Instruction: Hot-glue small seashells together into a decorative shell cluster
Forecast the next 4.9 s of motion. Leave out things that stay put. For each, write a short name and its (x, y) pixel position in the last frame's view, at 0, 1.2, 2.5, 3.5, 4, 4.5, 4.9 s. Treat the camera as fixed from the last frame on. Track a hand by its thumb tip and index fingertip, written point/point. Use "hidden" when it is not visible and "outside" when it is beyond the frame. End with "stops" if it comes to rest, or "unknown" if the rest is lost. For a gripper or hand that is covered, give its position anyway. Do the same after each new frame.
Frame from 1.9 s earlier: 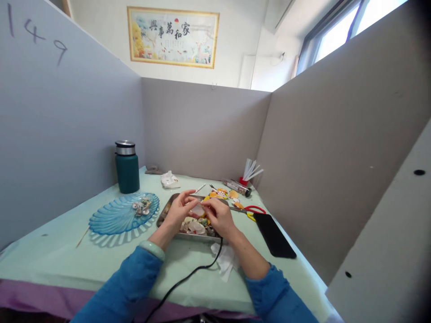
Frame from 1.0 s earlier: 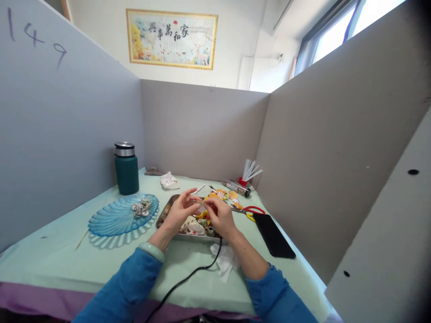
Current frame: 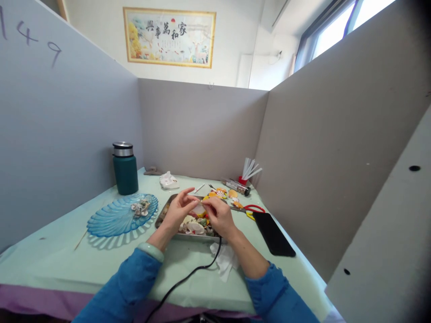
flat white seashell: (199, 208) (199, 210) (198, 210) (202, 205) (191, 205) (190, 206) (197, 206)

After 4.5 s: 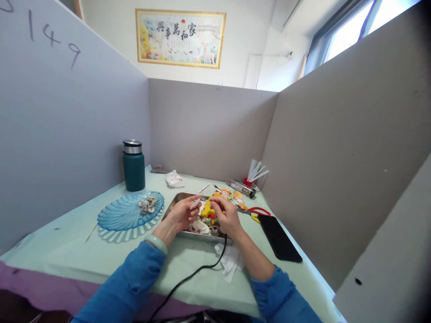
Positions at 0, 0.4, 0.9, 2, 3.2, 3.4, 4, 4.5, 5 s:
flat white seashell: (196, 205) (203, 206) (208, 207) (156, 182) (142, 197) stops
left hand: (200, 204)/(201, 196) (203, 199)/(198, 188) (203, 201)/(209, 198) (157, 188)/(154, 174) (178, 192)/(181, 185) (183, 202)/(189, 193) (186, 203)/(193, 198) (184, 198)/(190, 190) (178, 196)/(186, 187)

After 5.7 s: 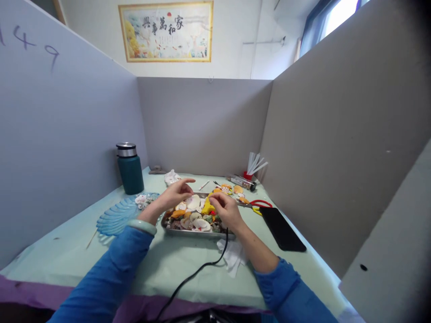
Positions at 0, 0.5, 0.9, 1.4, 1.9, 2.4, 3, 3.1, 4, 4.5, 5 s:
yellow hot glue gun: (209, 205) (209, 205) (209, 205) (209, 205) (209, 205) (209, 205) (213, 199) (218, 189) (211, 197) stops
small pale shell piece: (192, 193) (200, 196) (207, 201) (207, 200) (207, 200) (204, 198) (193, 195) (193, 194) (189, 189) stops
left hand: (192, 196)/(196, 183) (199, 199)/(202, 185) (207, 204)/(208, 188) (207, 201)/(203, 187) (205, 200)/(202, 185) (204, 198)/(199, 183) (194, 194)/(188, 183) (193, 193)/(187, 182) (189, 188)/(181, 180) stops
right hand: (212, 200)/(209, 201) (210, 201)/(208, 196) (211, 200)/(208, 200) (210, 200)/(208, 201) (211, 199)/(209, 200) (214, 197)/(210, 198) (218, 203)/(216, 198) (223, 193)/(221, 189) (210, 204)/(211, 204) stops

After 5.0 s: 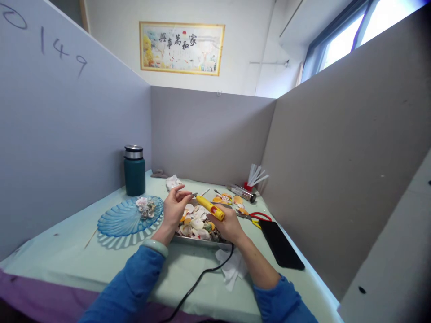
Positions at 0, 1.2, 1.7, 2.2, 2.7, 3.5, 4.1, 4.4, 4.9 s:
yellow hot glue gun: (211, 207) (211, 207) (224, 197) (231, 195) (229, 195) (227, 196) (229, 196) (228, 196) (215, 207)
small pale shell piece: (193, 195) (194, 199) (196, 202) (205, 219) (200, 223) (210, 204) (210, 206) (204, 201) (195, 196)
left hand: (192, 194)/(185, 186) (191, 197)/(185, 191) (195, 201)/(196, 192) (207, 218)/(205, 200) (207, 222)/(203, 202) (208, 202)/(200, 192) (210, 206)/(203, 195) (203, 200)/(195, 191) (194, 195)/(184, 187)
right hand: (209, 214)/(209, 213) (210, 214)/(209, 211) (215, 205)/(216, 200) (216, 208)/(217, 197) (215, 209)/(215, 198) (215, 205)/(217, 199) (216, 205)/(217, 199) (217, 203)/(217, 201) (214, 213)/(213, 215)

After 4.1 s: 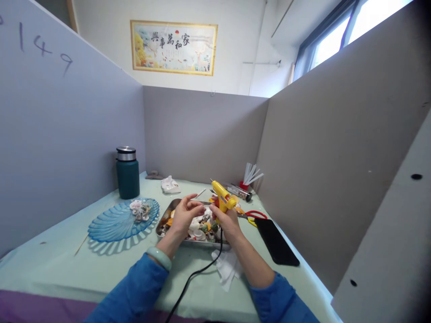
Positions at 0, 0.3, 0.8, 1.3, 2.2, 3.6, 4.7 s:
yellow hot glue gun: (224, 196) (223, 196) (210, 207) (208, 209) stops
small pale shell piece: (205, 206) (199, 201) (190, 196) stops
left hand: (205, 206)/(198, 196) (198, 201)/(190, 192) (189, 196)/(179, 189) stops
right hand: (211, 205)/(213, 199) (212, 203)/(212, 201) (209, 213)/(208, 215) (212, 216)/(207, 215) stops

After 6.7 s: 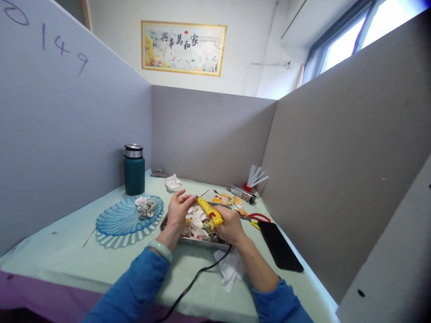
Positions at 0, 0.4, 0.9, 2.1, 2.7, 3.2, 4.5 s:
yellow hot glue gun: (210, 211) (211, 211) (211, 211) (219, 202) (219, 207) (214, 211) (214, 211)
right hand: (216, 218)/(210, 214) (215, 217)/(210, 214) (216, 217)/(210, 214) (219, 210)/(219, 205) (220, 216)/(224, 206) (219, 217)/(219, 218) (224, 206)/(222, 197)

